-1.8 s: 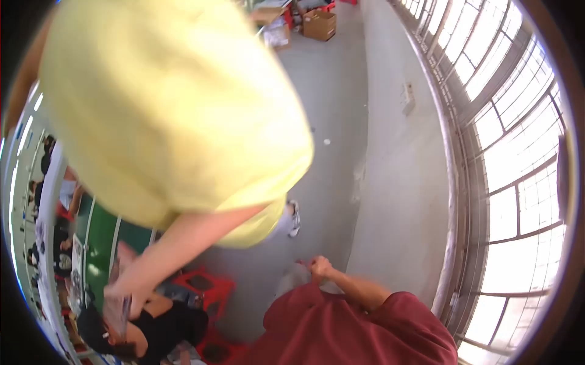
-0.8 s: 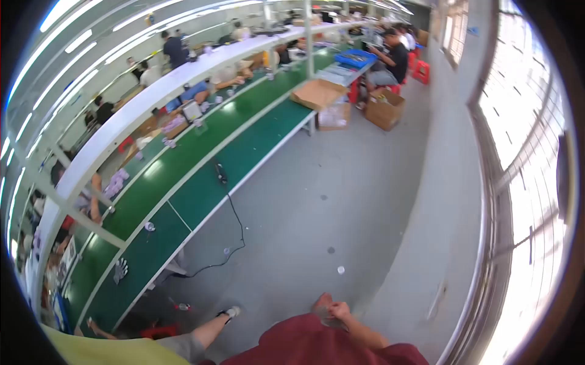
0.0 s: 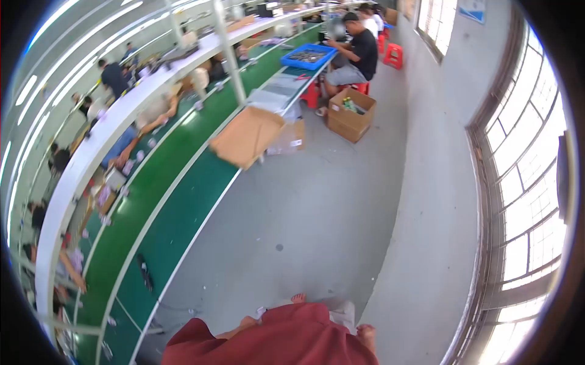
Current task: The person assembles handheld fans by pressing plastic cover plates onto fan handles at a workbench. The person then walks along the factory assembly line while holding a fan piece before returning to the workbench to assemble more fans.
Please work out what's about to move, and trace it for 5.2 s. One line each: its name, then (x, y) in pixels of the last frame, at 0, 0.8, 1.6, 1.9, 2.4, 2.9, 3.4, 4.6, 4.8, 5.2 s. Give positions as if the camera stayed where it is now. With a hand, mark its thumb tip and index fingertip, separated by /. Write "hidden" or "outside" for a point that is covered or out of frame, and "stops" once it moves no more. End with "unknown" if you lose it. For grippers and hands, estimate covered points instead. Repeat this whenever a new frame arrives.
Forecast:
lilac handheld fan with blue hub: (261, 312) (339, 203) (387, 102) (400, 93) (400, 80) (395, 62) (396, 56) (400, 62) (399, 52) (401, 52)
left hand: (255, 317)/(254, 320) (342, 204)/(336, 212) (388, 103)/(385, 108) (401, 95)/(398, 98) (402, 79)/(399, 83) (399, 63)/(397, 66) (379, 60)/(380, 63) (392, 66)/(391, 69) (391, 62)/(390, 64) (386, 58)/(386, 59)
right hand: (360, 327)/(358, 327) (408, 174)/(407, 175) (418, 136)/(418, 137) (401, 91)/(398, 95) (398, 80)/(398, 83) (396, 63)/(395, 64) (396, 57)/(395, 57) (401, 63)/(402, 62) (400, 52)/(400, 53) (401, 53)/(402, 53)

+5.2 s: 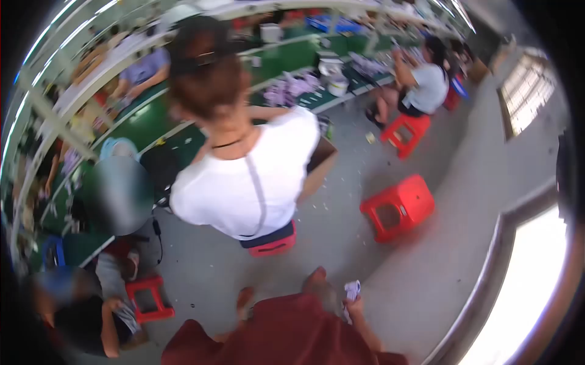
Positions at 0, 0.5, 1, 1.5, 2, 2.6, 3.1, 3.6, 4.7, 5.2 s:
lilac handheld fan with blue hub: (352, 293) (378, 272) (410, 209) (431, 171) (445, 169) (463, 160) (469, 126) (474, 123) (480, 102) (475, 97)
left hand: (213, 323)/(209, 323) (289, 257)/(283, 258) (331, 175)/(326, 177) (407, 123)/(402, 123) (441, 112)/(438, 114) (460, 113)/(456, 115) (474, 95)/(469, 97) (475, 91)/(472, 93) (479, 82)/(477, 84) (475, 85)/(474, 85)
right hand: (346, 301)/(352, 297) (370, 281)/(372, 281) (406, 209)/(405, 218) (427, 171)/(427, 175) (439, 169)/(441, 173) (461, 157)/(461, 163) (468, 125)/(469, 128) (473, 121)/(474, 125) (479, 101)/(480, 103) (475, 97)/(476, 98)

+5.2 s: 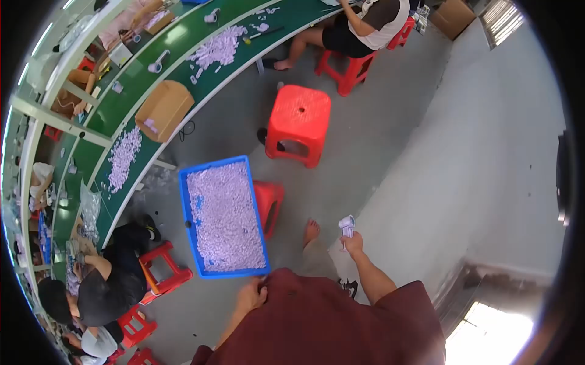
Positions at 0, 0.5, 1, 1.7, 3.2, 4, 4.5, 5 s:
lilac handheld fan with blue hub: (347, 228) (367, 181) (376, 140) (364, 99) outside outside outside hidden
lilac handheld fan with blue hub: (159, 62) (159, 62) (159, 62) (159, 62) (159, 62) (177, 53) (217, 74) (206, 82)
lilac handheld fan with blue hub: (212, 16) (212, 16) (212, 16) (212, 16) (212, 16) (234, 12) (243, 4) (296, 18)
left hand: (268, 287)/(261, 283) (289, 227)/(285, 231) (303, 172)/(295, 183) (314, 149)/(315, 157) (193, 54)/(182, 54) (181, 41)/(177, 36) (215, 67)/(203, 60) (199, 80)/(199, 73)
right hand: (343, 237)/(348, 235) (368, 194)/(370, 192) (376, 149)/(380, 148) (371, 110)/(371, 110) outside (235, 3)/(229, 4) outside (291, 11)/(287, 12)

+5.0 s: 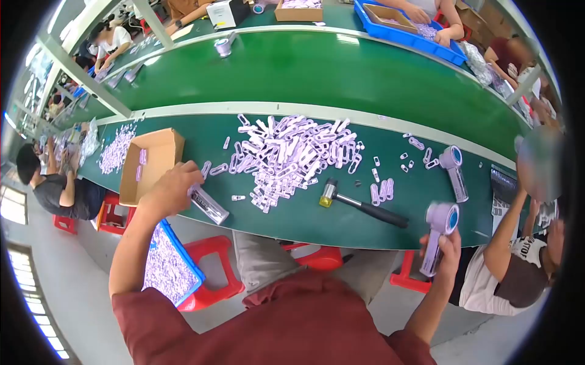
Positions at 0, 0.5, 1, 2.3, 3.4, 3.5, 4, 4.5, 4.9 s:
lilac handheld fan with blue hub: (438, 235) (375, 253) (278, 253) (281, 243) (295, 246) (297, 246) (298, 249) (297, 252) (295, 253)
small lilac plastic cover plate: hidden hidden hidden (328, 269) (309, 271) (309, 271) (307, 270) (305, 275) (303, 276)
left hand: (185, 201)/(198, 186) (193, 204)/(207, 181) (281, 265)/(294, 256) (317, 266)/(307, 242) (300, 276)/(294, 248) (299, 277)/(295, 246) (298, 282)/(286, 243) (299, 280)/(290, 246) (301, 285)/(288, 245)
right hand: (442, 236)/(440, 215) (380, 263)/(387, 235) (342, 273)/(334, 256) (332, 277)/(335, 270) (311, 276)/(306, 268) (312, 274)/(308, 267) (308, 275)/(307, 271) stops

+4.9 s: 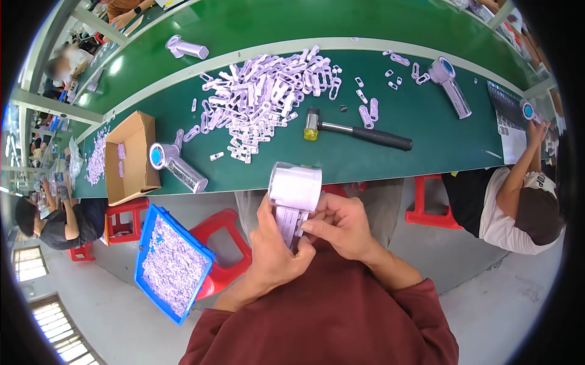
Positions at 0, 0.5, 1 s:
lilac handheld fan with blue hub: (292, 203) (306, 218) (303, 210)
small lilac plastic cover plate: (301, 224) (303, 243) (303, 233)
left hand: (302, 236)/(274, 190) (315, 247)/(297, 208) (319, 236)/(306, 205)
right hand: (304, 221)/(309, 219) (309, 247)/(293, 195) (307, 222)/(299, 187)

